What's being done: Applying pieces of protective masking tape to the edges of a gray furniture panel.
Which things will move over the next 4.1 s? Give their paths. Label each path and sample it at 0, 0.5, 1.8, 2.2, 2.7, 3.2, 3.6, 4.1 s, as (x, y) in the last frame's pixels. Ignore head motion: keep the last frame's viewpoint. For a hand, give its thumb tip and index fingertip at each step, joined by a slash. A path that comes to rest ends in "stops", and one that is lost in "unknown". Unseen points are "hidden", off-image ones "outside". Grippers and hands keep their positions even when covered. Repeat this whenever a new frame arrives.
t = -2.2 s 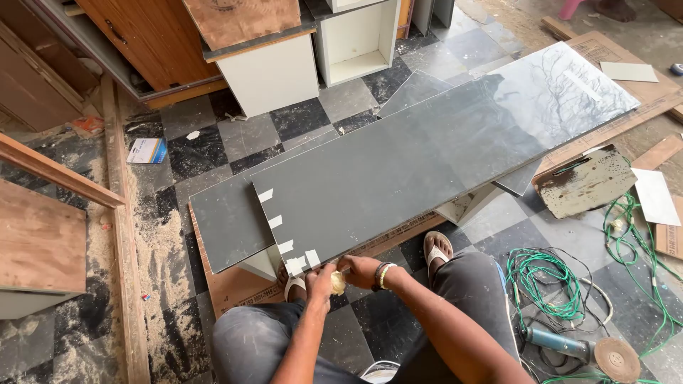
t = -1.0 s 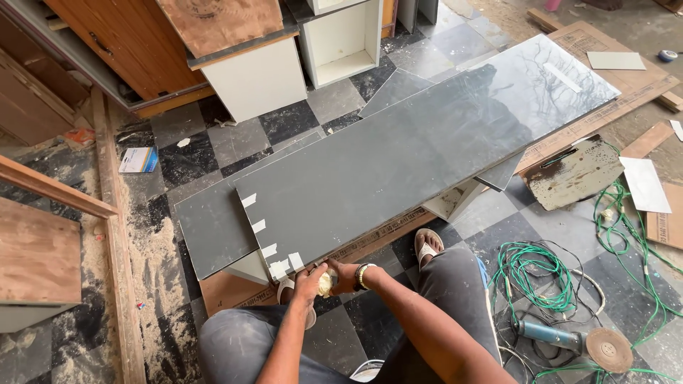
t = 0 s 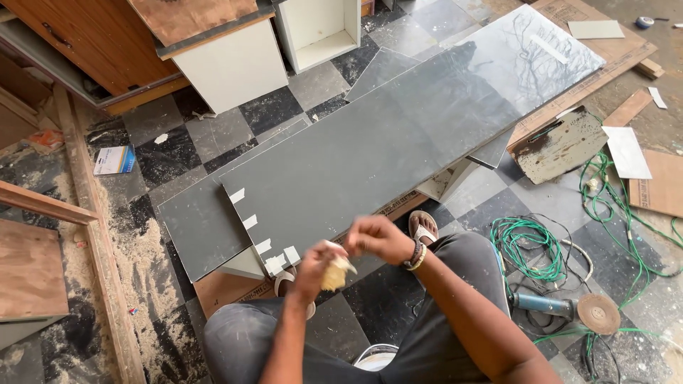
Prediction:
long glossy gray panel: (411, 141) (411, 141) (411, 141) (409, 127) (387, 137) (335, 240) stops
crumpled masking tape ball: (335, 274) (323, 245) (275, 251) (275, 273) (318, 326) (333, 328) (334, 323) (331, 319)
masking tape strip: (291, 255) (291, 255) (291, 255) (291, 255) (291, 255) (291, 255) (291, 255) (365, 294)
left hand: (334, 253)/(343, 254) (306, 248)/(311, 224) (265, 234)/(271, 232) (281, 255)/(280, 257) (332, 308)/(330, 305) (353, 325)/(339, 320) (353, 323)/(337, 316) (350, 319)/(337, 309)
right hand: (353, 242)/(351, 245) (316, 254)/(316, 231) (380, 184)/(376, 183) (400, 174)/(411, 179) (401, 167)/(427, 165) (395, 205)/(392, 197) (376, 305)/(365, 280) (376, 305)/(368, 286)

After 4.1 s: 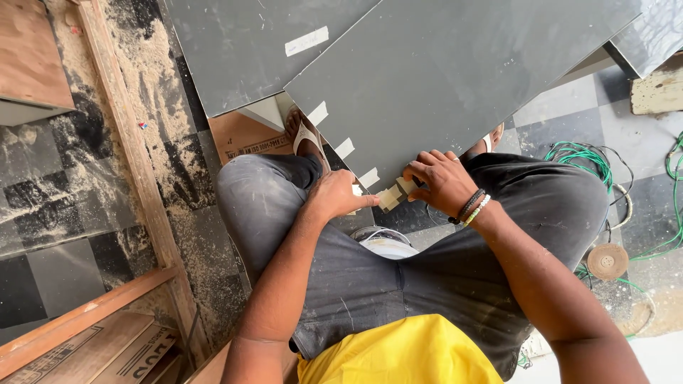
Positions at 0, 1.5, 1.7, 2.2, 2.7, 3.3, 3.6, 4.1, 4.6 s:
crumpled masking tape ball: (355, 196) (353, 200) (353, 201) (383, 211) (348, 167) (343, 156) (351, 147) (362, 145) (361, 154)
masking tape strip: (407, 185) hidden (417, 206) (407, 225) (370, 157) (370, 138) (368, 120) hidden hidden
left hand: (378, 204)/(364, 188) (378, 201)/(366, 193) (376, 199)/(385, 185) (394, 192)/(394, 198) (342, 140)/(358, 154) (299, 132)/(352, 138) (334, 131)/(353, 122) (367, 138)/(362, 121) (373, 146)/(368, 137)
right hand: (410, 198)/(410, 176) (411, 223)/(408, 188) (413, 233)/(415, 215) (401, 220)/(397, 204) (404, 201)/(405, 179) (403, 208)/(403, 195) (403, 192)/(403, 180) (403, 180)/(407, 180) (403, 194)/(405, 183)

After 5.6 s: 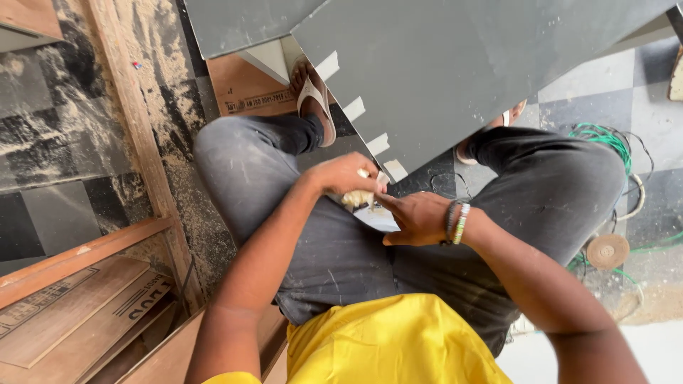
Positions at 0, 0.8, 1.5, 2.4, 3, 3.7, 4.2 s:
crumpled masking tape ball: (360, 192) (347, 183) (351, 149) (348, 140) (343, 138) (328, 120) (327, 147)
masking tape strip: (396, 170) (391, 174) (397, 178) (393, 172) (392, 177) (389, 184) (418, 128)
left hand: (382, 191)/(376, 190) (362, 175)/(354, 173) (363, 137)/(360, 139) (356, 122)/(352, 130) (352, 120)/(350, 128) (338, 116)/(341, 97) (338, 144)/(336, 142)
right hand: (390, 242)/(380, 195) (397, 173)/(397, 172) (416, 180)/(413, 182) (391, 176)/(395, 190) (389, 164)/(391, 172) (399, 198)/(386, 182) (411, 144)/(415, 130)

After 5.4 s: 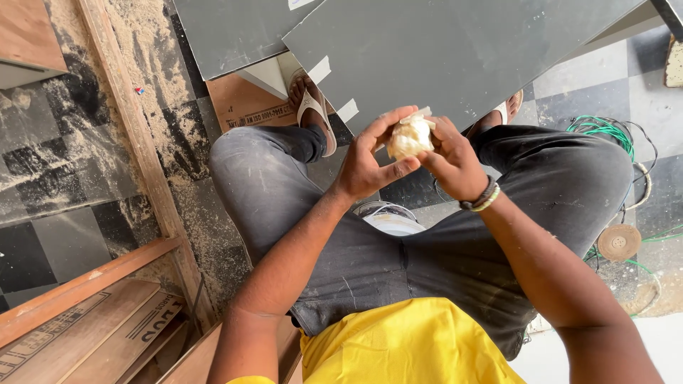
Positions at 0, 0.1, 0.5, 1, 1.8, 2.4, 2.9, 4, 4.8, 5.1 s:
crumpled masking tape ball: (410, 138) (405, 155) (365, 126) (330, 136) (341, 130) (344, 128) (347, 128) (341, 140) (326, 131) (321, 128)
left hand: (414, 167)/(411, 107) (425, 176)/(422, 116) (378, 119)/(380, 107) (303, 104)/(330, 113) (329, 99)/(345, 119) (332, 97)/(343, 121) (336, 97)/(349, 116) (354, 132)/(331, 101) (352, 142)/(341, 137) (326, 114)/(302, 77)
right hand: (420, 154)/(413, 125) (425, 164)/(402, 155) (425, 135)/(416, 124) (396, 150)/(396, 141) (392, 144)/(392, 139) (393, 142)/(390, 132) (391, 132)/(397, 132) (381, 152)/(382, 150) (392, 178)/(385, 154) (395, 146)/(394, 127)

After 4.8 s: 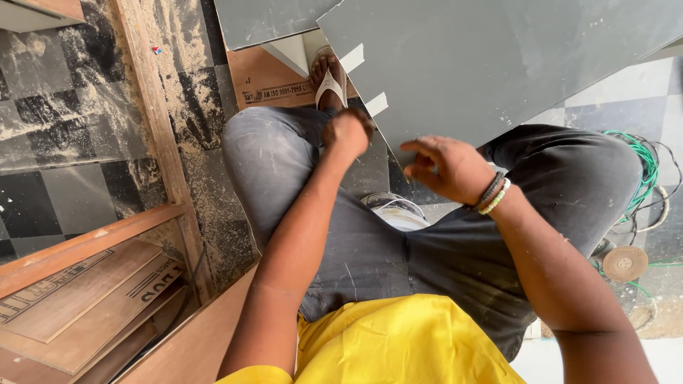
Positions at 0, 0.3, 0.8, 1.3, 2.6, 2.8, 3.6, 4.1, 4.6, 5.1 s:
crumpled masking tape ball: (344, 117) (338, 112) (343, 116) (372, 130) (363, 133) (370, 136) (362, 139) (354, 121) (346, 102) (355, 96)
left hand: (367, 130)/(356, 123) (346, 99)/(325, 57) (325, 97)/(343, 97) (373, 112)/(364, 106) (374, 91)/(364, 129) (386, 96)/(364, 133) (380, 105)/(370, 122) (374, 118)/(367, 112) (330, 78)/(341, 81) (349, 69)/(356, 83)
right hand: (407, 173)/(403, 147) (413, 139)/(415, 120) (396, 117)/(392, 100) (396, 117)/(397, 106) (396, 110)/(397, 110) (398, 104)/(394, 105) (373, 137)/(375, 131) (406, 126)/(401, 119) (403, 130)/(400, 123) (394, 120)/(392, 106)

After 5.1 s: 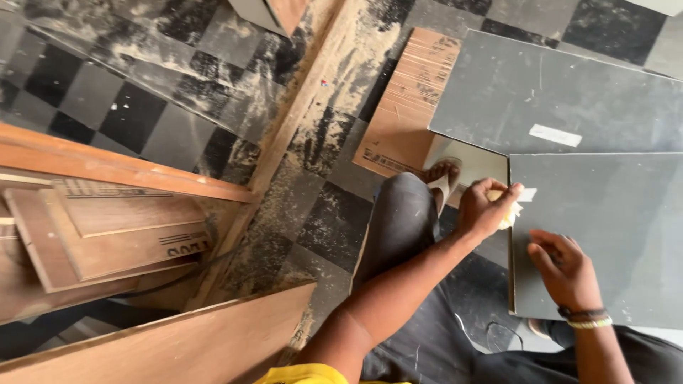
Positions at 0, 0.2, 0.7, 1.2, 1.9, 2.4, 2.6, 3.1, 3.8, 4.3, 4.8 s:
crumpled masking tape ball: (508, 209) (509, 209) (503, 222) (505, 226) (505, 227) (508, 224) (507, 224) (508, 223) (502, 224) (496, 240) (459, 213)
masking tape strip: (526, 194) (526, 194) (526, 194) (522, 205) (520, 205) (523, 202) (521, 202) (519, 204) (503, 189) (493, 210) hidden
left hand: (522, 189)/(511, 199) (516, 193)/(507, 189) (507, 203)/(495, 188) (506, 209)/(502, 198) (508, 207)/(504, 198) (510, 207)/(508, 198) (510, 208)/(507, 198) (511, 207)/(508, 198) (510, 195)/(503, 200) (506, 216)/(496, 217) (465, 200)/(458, 200)
right hand: (533, 247)/(535, 234) (545, 221)/(551, 213) (541, 210)/(544, 198) (536, 207)/(540, 201) (535, 211)/(534, 207) (538, 205)/(541, 201) (536, 203)/(538, 200) (545, 209)/(543, 207) (520, 219)/(519, 210) (498, 262)/(513, 233) (492, 290)/(489, 253)

